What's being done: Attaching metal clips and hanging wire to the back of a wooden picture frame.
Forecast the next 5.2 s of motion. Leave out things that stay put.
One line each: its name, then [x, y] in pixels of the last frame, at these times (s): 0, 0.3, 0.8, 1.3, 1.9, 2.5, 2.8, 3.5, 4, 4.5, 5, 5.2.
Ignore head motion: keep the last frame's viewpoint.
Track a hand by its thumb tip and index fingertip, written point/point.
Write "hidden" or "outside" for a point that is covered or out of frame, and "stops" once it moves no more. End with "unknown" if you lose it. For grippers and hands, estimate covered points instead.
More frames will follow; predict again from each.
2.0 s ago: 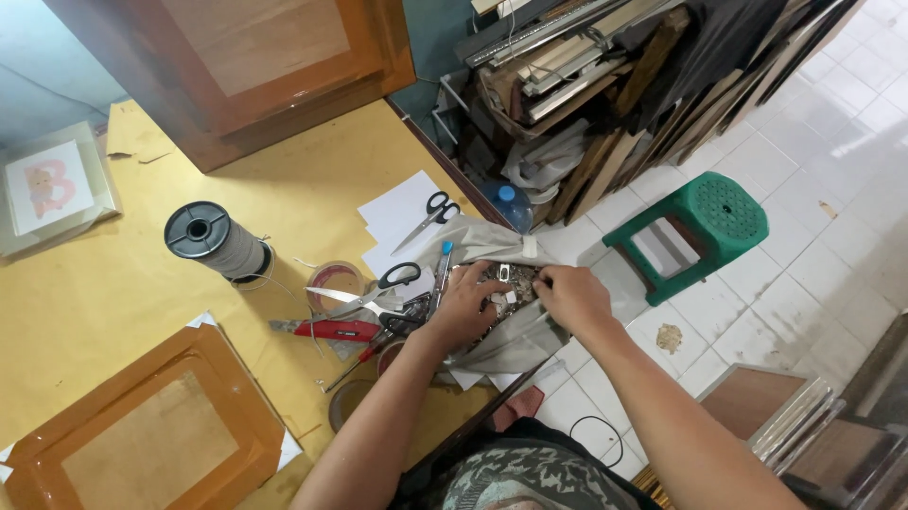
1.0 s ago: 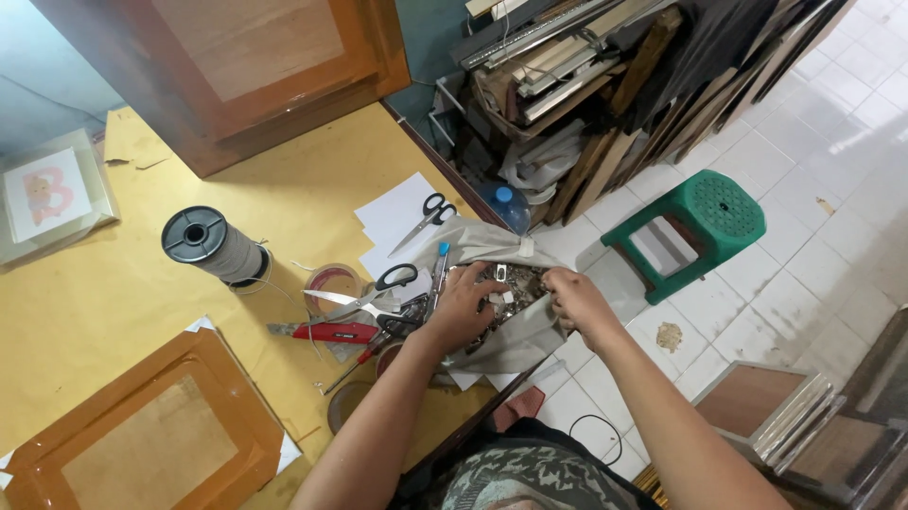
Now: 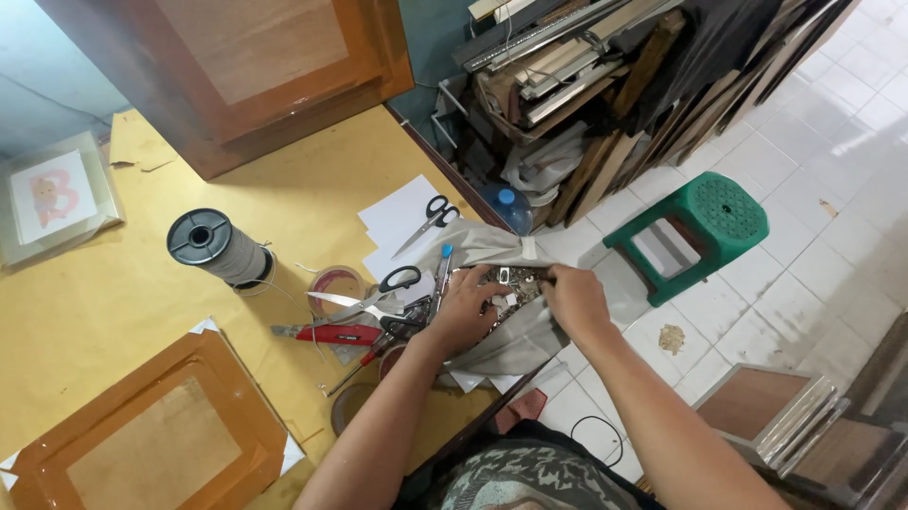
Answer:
small silver metal clips: hidden hidden hidden hidden hidden [450, 360] [361, 397] [192, 464] [182, 482] [192, 462] [202, 443] [202, 443]
left hand: [494, 310]/[509, 293] [494, 310]/[510, 293] [494, 310]/[510, 292] [516, 328]/[514, 290] [513, 316]/[515, 294] [427, 376]/[429, 355] [343, 435]/[343, 412] outside outside outside/[152, 508] [159, 509]/[153, 506] outside
right hand: [542, 290]/[545, 285] [542, 296]/[544, 298] [547, 260]/[541, 285] [554, 300]/[534, 294] [570, 299]/[553, 285] [463, 351]/[449, 355] [363, 391]/[356, 401] [203, 419]/[211, 392] [198, 489]/[204, 470] [170, 472]/[165, 443] [180, 491]/[180, 472] [179, 489]/[179, 476]

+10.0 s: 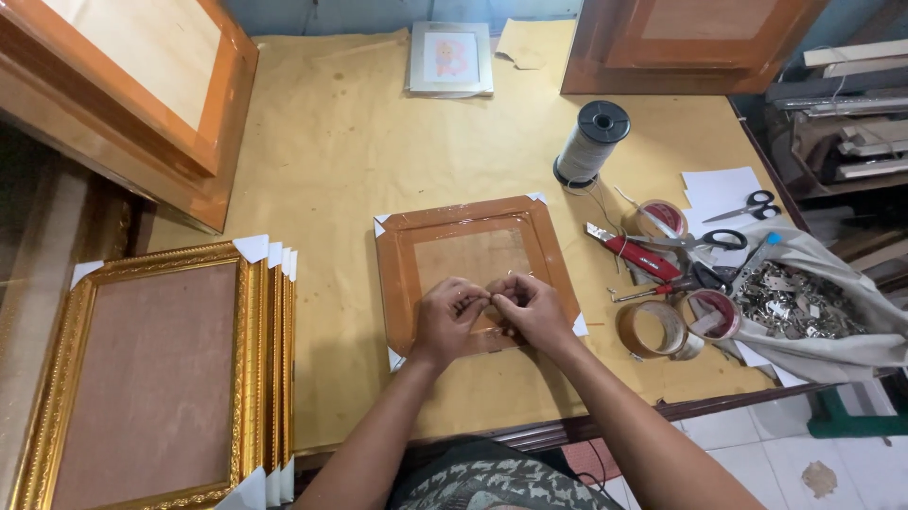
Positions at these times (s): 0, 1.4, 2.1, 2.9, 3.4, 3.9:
left hand: [487, 302]/[488, 298] [461, 286]/[460, 280] [480, 299]/[478, 293] [479, 301]/[482, 297] stops
right hand: [494, 298]/[495, 294] [512, 283]/[517, 279] [491, 295]/[486, 281] [490, 290]/[485, 282] [491, 296]/[492, 280] [489, 297]/[492, 297]

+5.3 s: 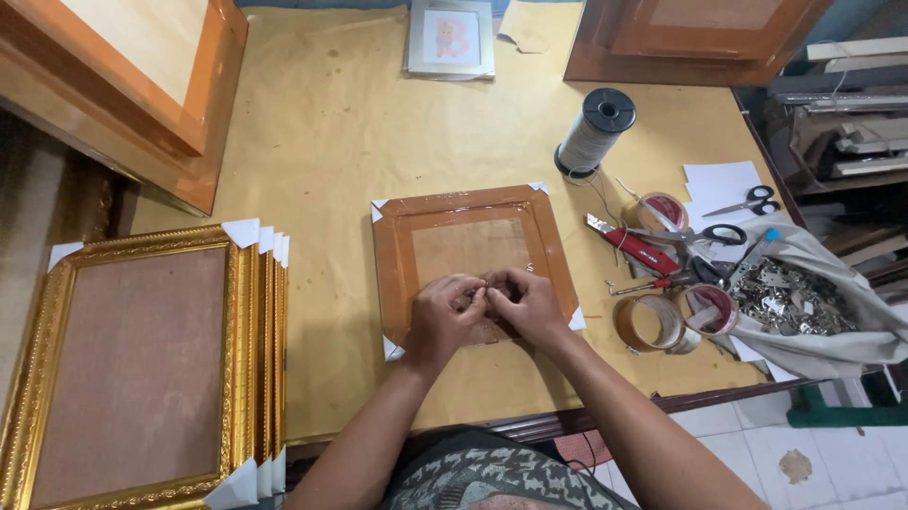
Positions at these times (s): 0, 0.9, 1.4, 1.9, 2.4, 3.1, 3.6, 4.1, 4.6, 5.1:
small silver metal clips: [482, 294] [482, 294] [482, 294] [482, 294] [482, 294] [482, 294] [482, 294] [469, 297] [462, 303] [458, 308]
small dark metal fastener: [485, 288] [488, 288] [486, 285] [484, 289] [480, 283] [480, 282] [464, 273] stops
left hand: [481, 293]/[485, 288] [485, 293]/[485, 287] [485, 291]/[485, 284] [481, 292]/[479, 291] [475, 287]/[477, 286] [475, 289]/[475, 294] [450, 276]/[454, 282] stops
right hand: [490, 291]/[486, 283] [489, 292]/[486, 283] [486, 290]/[489, 277] [489, 295]/[486, 284] [492, 287]/[485, 283] [482, 298]/[485, 284] [491, 281]/[486, 267] [480, 296]/[480, 288] [471, 298]/[476, 292] [469, 301]/[473, 295]

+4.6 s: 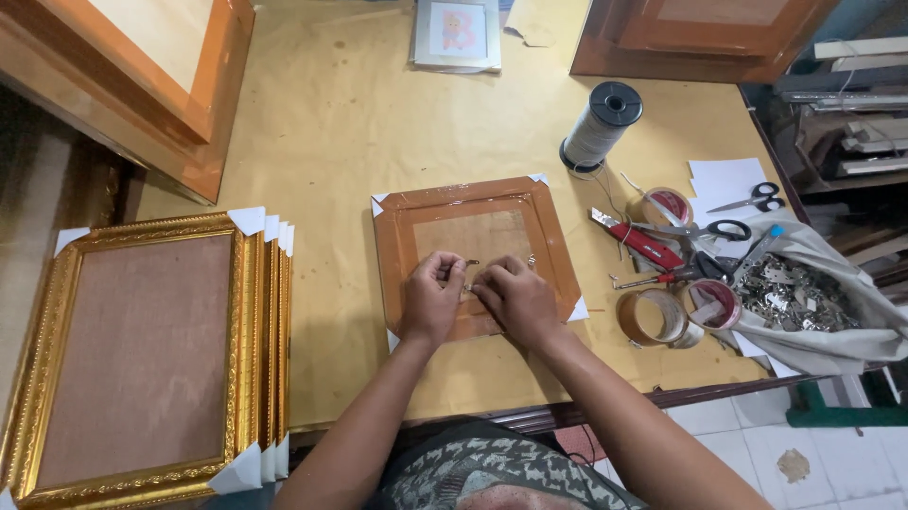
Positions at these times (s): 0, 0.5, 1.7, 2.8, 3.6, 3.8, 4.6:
left hand: [457, 263]/[462, 266] [456, 261]/[460, 265] [461, 265]/[463, 267] [469, 268]/[471, 271] [479, 277]/[474, 264] stops
right hand: [476, 288]/[480, 283] [474, 291]/[477, 285] [478, 298]/[483, 288] [490, 272]/[482, 265] [490, 276]/[493, 256] [490, 278]/[493, 257] [492, 278]/[500, 269]

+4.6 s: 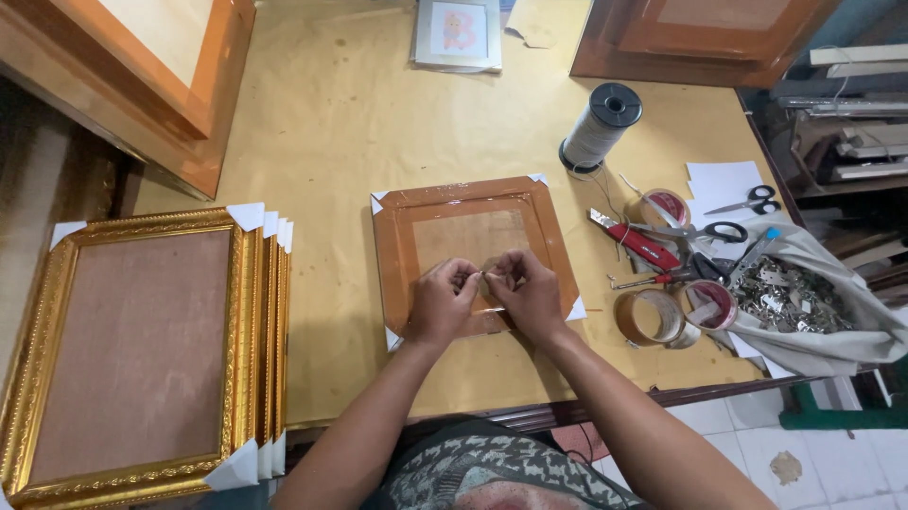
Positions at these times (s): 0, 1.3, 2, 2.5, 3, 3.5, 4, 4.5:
left hand: [477, 277]/[476, 276] [461, 267]/[465, 267] stops
right hand: [491, 277]/[500, 268] [492, 267]/[498, 267] [490, 267]/[498, 259] [482, 267]/[485, 256] stops

